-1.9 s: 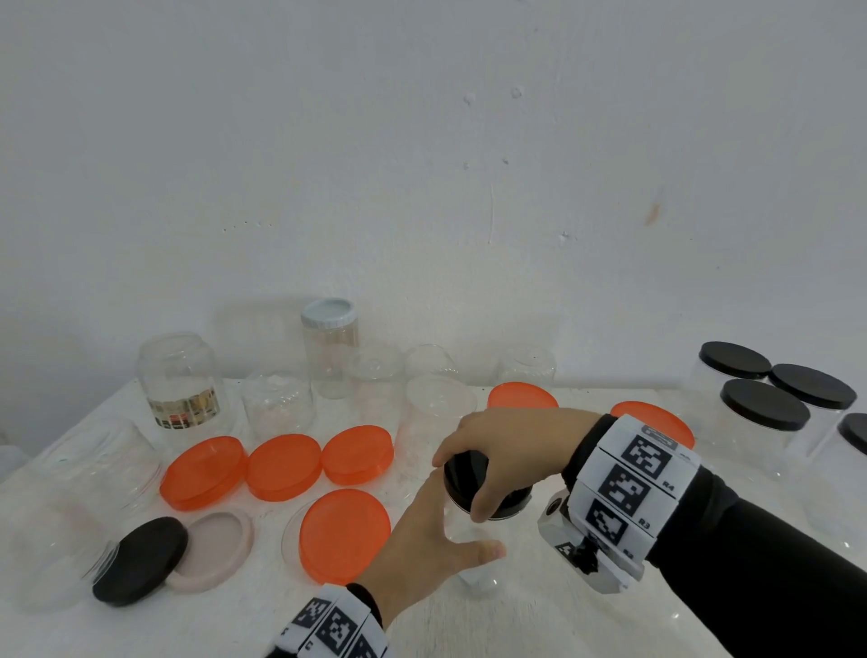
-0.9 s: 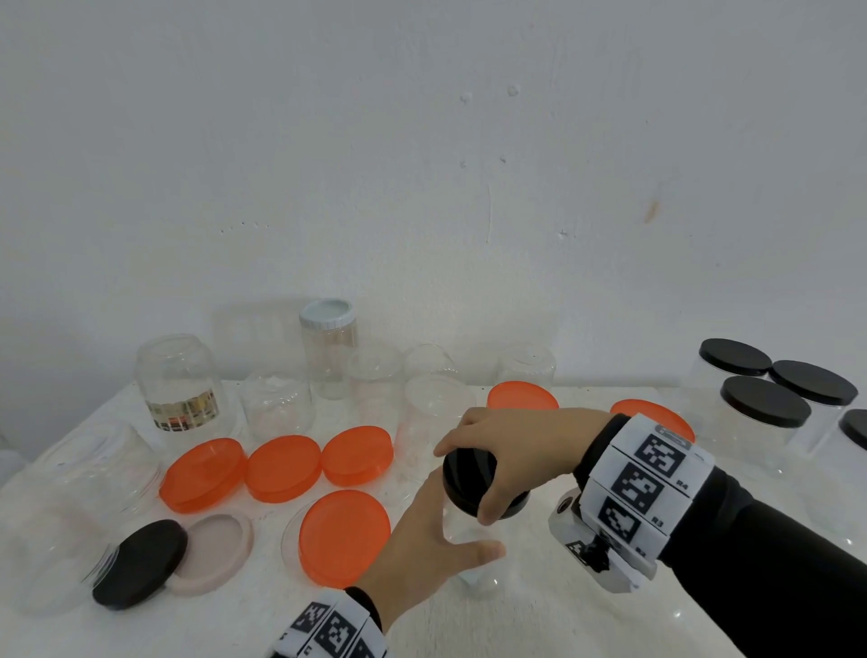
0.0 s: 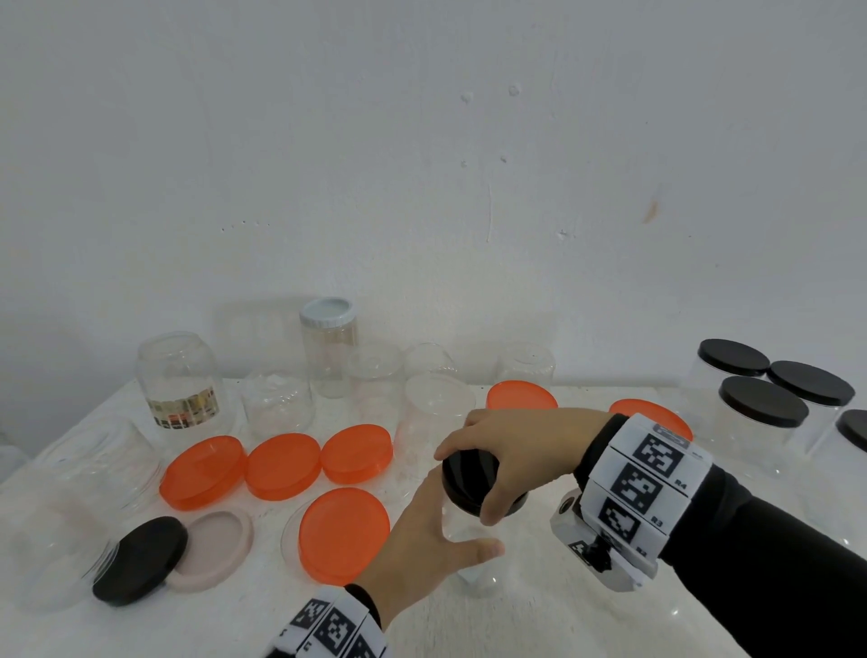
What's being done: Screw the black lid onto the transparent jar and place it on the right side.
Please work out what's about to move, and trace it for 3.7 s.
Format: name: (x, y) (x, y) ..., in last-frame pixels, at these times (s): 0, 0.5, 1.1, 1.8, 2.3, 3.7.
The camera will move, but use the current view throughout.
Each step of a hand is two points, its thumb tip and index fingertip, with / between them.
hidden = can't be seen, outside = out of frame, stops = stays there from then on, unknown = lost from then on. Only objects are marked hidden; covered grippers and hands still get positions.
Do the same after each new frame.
right hand: (475, 515)/(431, 452) (476, 520)/(435, 446) (450, 513)/(443, 439) (442, 505)/(458, 438) (436, 493)/(467, 444) (449, 499)/(443, 431)

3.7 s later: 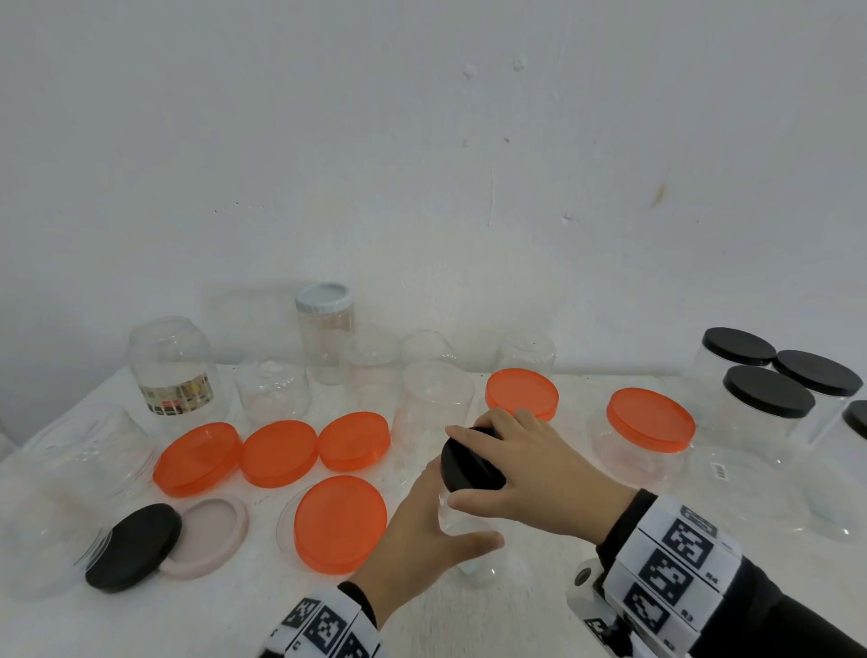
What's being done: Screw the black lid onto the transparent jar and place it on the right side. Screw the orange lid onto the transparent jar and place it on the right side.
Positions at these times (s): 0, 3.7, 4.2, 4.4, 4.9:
black lid: (473, 463) (631, 331) stops
narrow transparent jar: (478, 530) hidden (623, 367) stops
orange lid: (340, 524) hidden hidden hidden (363, 514)
wide transparent jar: (524, 353) (521, 353) (524, 314) (507, 317) (474, 422)
right hand: (447, 489)/(441, 420) (514, 368)/(539, 329) (497, 335)/(541, 274) (491, 338)/(540, 274) (494, 432)/(507, 375)

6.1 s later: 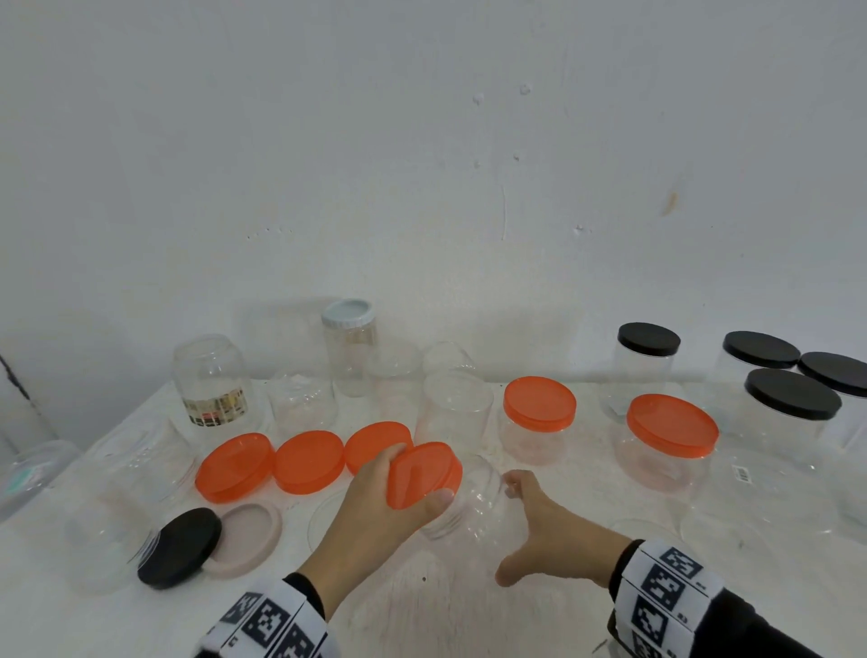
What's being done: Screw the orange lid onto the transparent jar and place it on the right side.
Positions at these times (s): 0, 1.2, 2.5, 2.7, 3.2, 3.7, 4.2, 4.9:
orange lid: (424, 476) (466, 517) (467, 535) stops
wide transparent jar: (473, 516) (472, 550) (464, 571) stops
left hand: (450, 491)/(406, 434) (492, 584)/(431, 440) (476, 602)/(449, 491) (478, 592)/(447, 489) (480, 594)/(448, 486) stops
right hand: (490, 577)/(500, 475) (483, 591)/(487, 467) (462, 592)/(434, 485) (490, 584)/(428, 490) (444, 581)/(451, 484) (443, 569)/(449, 477) (445, 565)/(452, 474) (479, 593)/(418, 499)

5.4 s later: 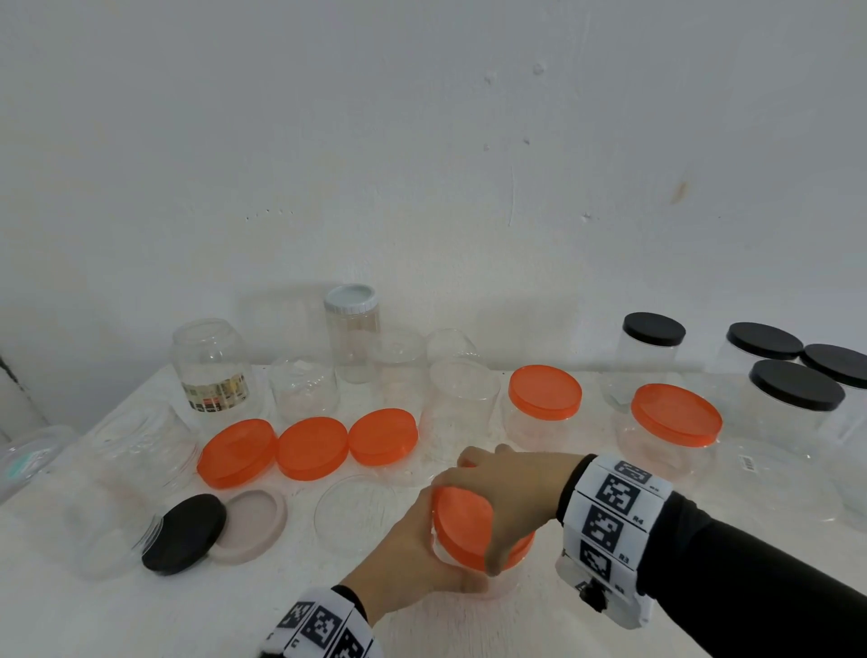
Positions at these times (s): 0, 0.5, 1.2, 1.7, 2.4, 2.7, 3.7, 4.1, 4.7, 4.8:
orange lid: (481, 522) (481, 522) (477, 513) (481, 510) (586, 362) (579, 319) (558, 355) stops
wide transparent jar: (480, 558) (480, 557) (475, 555) (476, 544) (563, 383) (572, 343) hidden hidden hidden hidden
wide transparent jar: (452, 349) (452, 349) (452, 349) (452, 349) (452, 349) (452, 349) (452, 349) (452, 349) (467, 338) (474, 329)
left hand: (491, 584)/(460, 477) (490, 584)/(458, 474) (502, 587)/(458, 476) (452, 555)/(439, 462) (400, 447)/(369, 411) (400, 449)/(365, 411) (405, 451)/(363, 408) (410, 450)/(362, 411) (405, 445)/(361, 400) (406, 445)/(361, 398)
right hand: (482, 573)/(431, 481) (487, 569)/(431, 476) (446, 551)/(444, 462) (443, 554)/(448, 463) (551, 397)/(588, 314) (549, 342)/(581, 286) (478, 337)/(502, 321) (432, 353)/(463, 342) (471, 362)/(475, 323) (477, 358)/(479, 317)

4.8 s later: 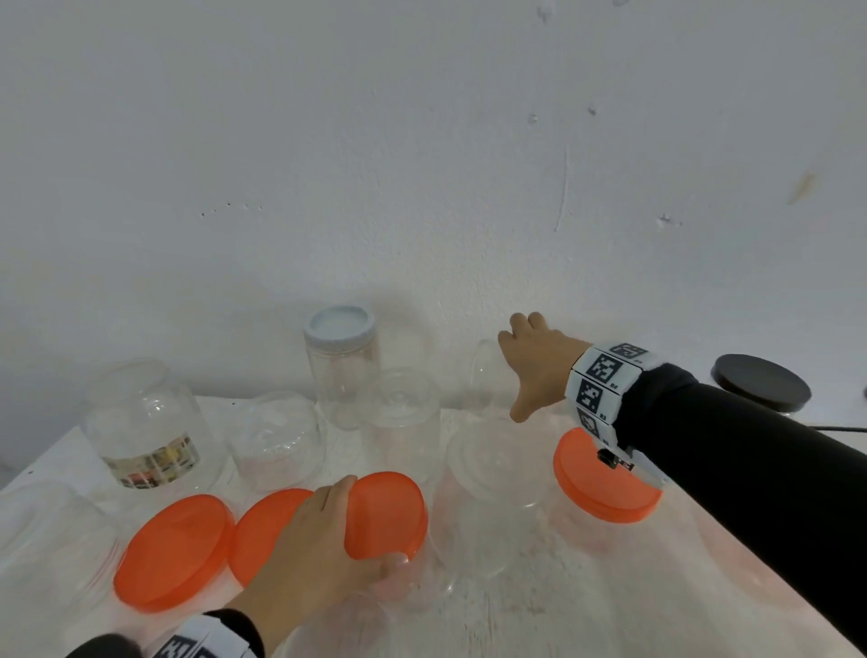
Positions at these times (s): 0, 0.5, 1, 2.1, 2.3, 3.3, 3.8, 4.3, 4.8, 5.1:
orange lid: (381, 517) (379, 528) (399, 599) outside outside outside outside outside outside outside
wide transparent jar: (508, 379) (561, 383) (592, 595) outside outside outside outside outside outside outside
left hand: (410, 553)/(351, 466) (408, 574)/(342, 469) (434, 638)/(358, 490) outside/(494, 584) outside/(507, 599) outside/(481, 588) outside/(424, 574) outside/(462, 622) outside/(458, 619) outside/(464, 635)
right hand: (510, 417)/(512, 356) (558, 437)/(570, 338) outside/(596, 484) outside/(525, 630) outside/(524, 626) outside/(518, 628) outside/(538, 587) outside/(451, 603) outside/(460, 619) outside/(478, 614)

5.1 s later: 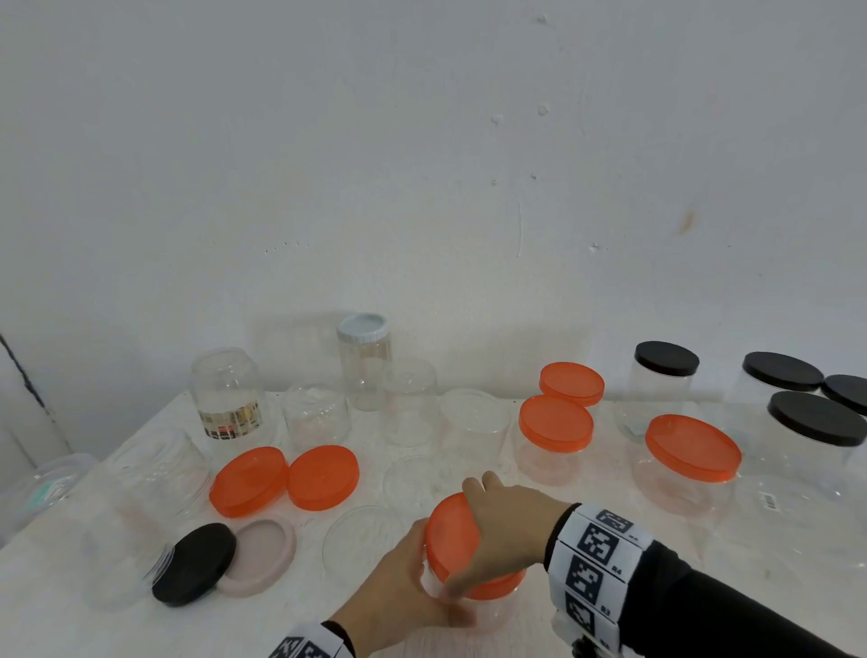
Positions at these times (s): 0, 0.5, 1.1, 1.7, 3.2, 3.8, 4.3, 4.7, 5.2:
right hand: (441, 603)/(459, 496) (447, 603)/(439, 497) (447, 598)/(448, 493) (440, 592)/(446, 492) (441, 577)/(449, 493) (439, 583)/(442, 494) (446, 571)/(446, 492) (459, 601)/(423, 510) (467, 593)/(424, 511)

